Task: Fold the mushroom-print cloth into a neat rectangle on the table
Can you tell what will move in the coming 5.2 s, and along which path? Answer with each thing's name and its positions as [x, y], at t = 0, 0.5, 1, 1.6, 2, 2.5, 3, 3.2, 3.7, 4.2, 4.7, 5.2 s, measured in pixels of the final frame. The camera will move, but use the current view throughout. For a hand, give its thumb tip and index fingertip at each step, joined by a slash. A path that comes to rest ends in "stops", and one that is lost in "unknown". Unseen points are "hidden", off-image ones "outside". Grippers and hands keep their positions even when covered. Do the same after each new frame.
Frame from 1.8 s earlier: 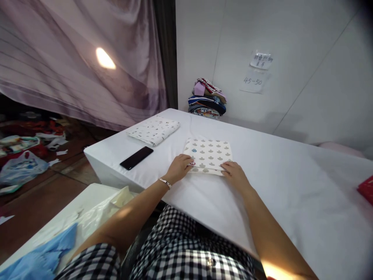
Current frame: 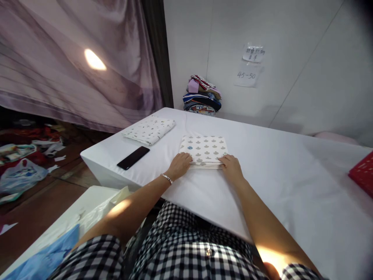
left hand: [188, 163]/[191, 163] [190, 162]/[199, 155] [192, 164]/[199, 157] [198, 162]/[205, 158] [197, 163]/[206, 158] [199, 167]/[205, 160] [190, 166]/[196, 161] [189, 161]/[189, 163] [198, 156]/[198, 151] [197, 156]/[198, 150] [196, 148]/[192, 142] [196, 148]/[192, 142]
right hand: [224, 164]/[218, 160] [213, 165]/[211, 158] [217, 163]/[210, 159] [226, 163]/[218, 156] [230, 165]/[220, 157] [225, 170]/[218, 158] [210, 168]/[205, 160] [211, 168]/[207, 160] [201, 161]/[200, 155] [212, 154]/[213, 148] [208, 151]/[212, 146] [208, 143]/[213, 138]

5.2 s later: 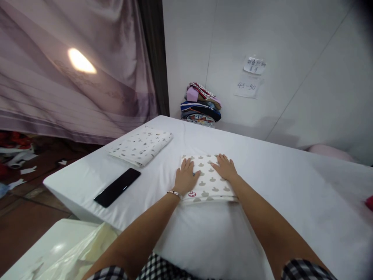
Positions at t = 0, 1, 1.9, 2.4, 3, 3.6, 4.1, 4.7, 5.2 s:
left hand: [199, 171]/[194, 162] [199, 172]/[195, 164] [200, 186]/[200, 175] [197, 189]/[198, 179] [193, 184]/[196, 180] [194, 174]/[193, 166] [194, 173]/[193, 165] [191, 173]/[188, 163] [190, 172]/[189, 163]

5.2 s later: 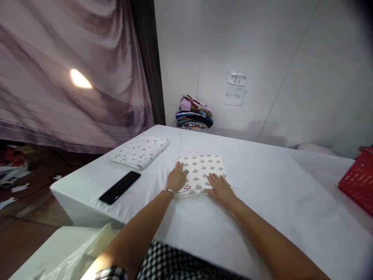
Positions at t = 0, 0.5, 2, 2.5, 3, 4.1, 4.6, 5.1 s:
left hand: [185, 171]/[184, 163] [183, 175]/[183, 166] [192, 163]/[188, 157] [191, 163]/[188, 157] [191, 163]/[188, 157] [194, 178]/[191, 170] [192, 178]/[191, 170] [191, 192]/[190, 178]
right hand: [206, 190]/[207, 177] [213, 191]/[211, 179] [190, 197]/[190, 179] [191, 176]/[191, 168] [201, 166]/[202, 159] [209, 172]/[211, 165] [211, 180]/[212, 173] [214, 186]/[213, 177]

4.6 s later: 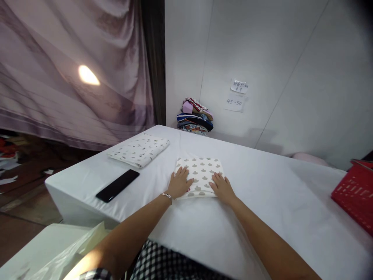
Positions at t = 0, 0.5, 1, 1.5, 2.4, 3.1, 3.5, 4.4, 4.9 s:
white mushroom-print cloth: [199, 177] [199, 176] [200, 176] [205, 180] [210, 179] [208, 179] stops
left hand: [192, 180]/[191, 172] [190, 194]/[190, 180] [186, 195]/[188, 182] [215, 219]/[216, 201] [180, 183]/[188, 176] [210, 180]/[212, 179] [231, 180]/[228, 177] [231, 178]/[229, 178] [232, 187]/[230, 181]
right hand: [211, 183]/[211, 176] [213, 190]/[212, 180] [224, 197]/[215, 184] [235, 189]/[225, 177] [211, 217]/[202, 204] [230, 192]/[227, 185] [233, 175]/[234, 178] [234, 174]/[234, 171] [235, 171]/[235, 171]

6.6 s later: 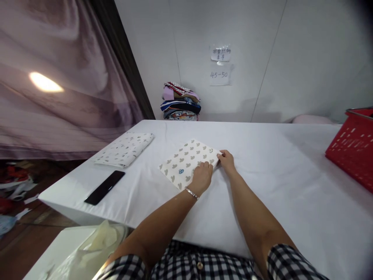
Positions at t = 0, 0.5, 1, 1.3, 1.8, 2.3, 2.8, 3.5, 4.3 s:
white mushroom-print cloth: [189, 165] [189, 164] [186, 159] [184, 160] [185, 160] [179, 160] [182, 159] [200, 175] [203, 177]
left hand: [207, 171]/[210, 171] [198, 188]/[205, 177] [170, 182]/[180, 173] [172, 185]/[180, 172] [198, 171]/[201, 159] [188, 162]/[192, 149] [184, 166]/[188, 146] [175, 167]/[178, 154] [177, 159]/[175, 159]
right hand: [218, 154]/[218, 153] [218, 155]/[218, 151] [211, 164]/[210, 156] [209, 165]/[211, 154] [210, 158]/[211, 151] [202, 162]/[203, 141] [203, 157]/[206, 143] [224, 144]/[235, 127] [217, 158]/[219, 149]

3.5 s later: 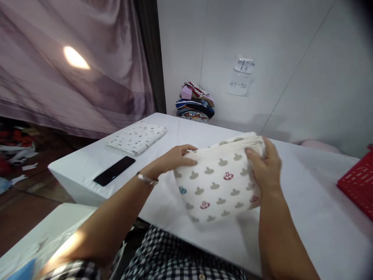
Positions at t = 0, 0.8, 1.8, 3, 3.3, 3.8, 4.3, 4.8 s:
white mushroom-print cloth: [219, 177] [211, 180] [206, 167] [204, 167] [201, 169] [200, 170] [202, 164] [204, 159]
left hand: [196, 163]/[199, 152] [189, 157]/[186, 156] unknown
right hand: [250, 151]/[262, 137] [229, 165]/[232, 156] [228, 164]/[231, 157] [228, 167]/[233, 162] [219, 180]/[225, 169] [220, 161]/[220, 158] [219, 181]/[220, 177] [212, 180]/[210, 178]

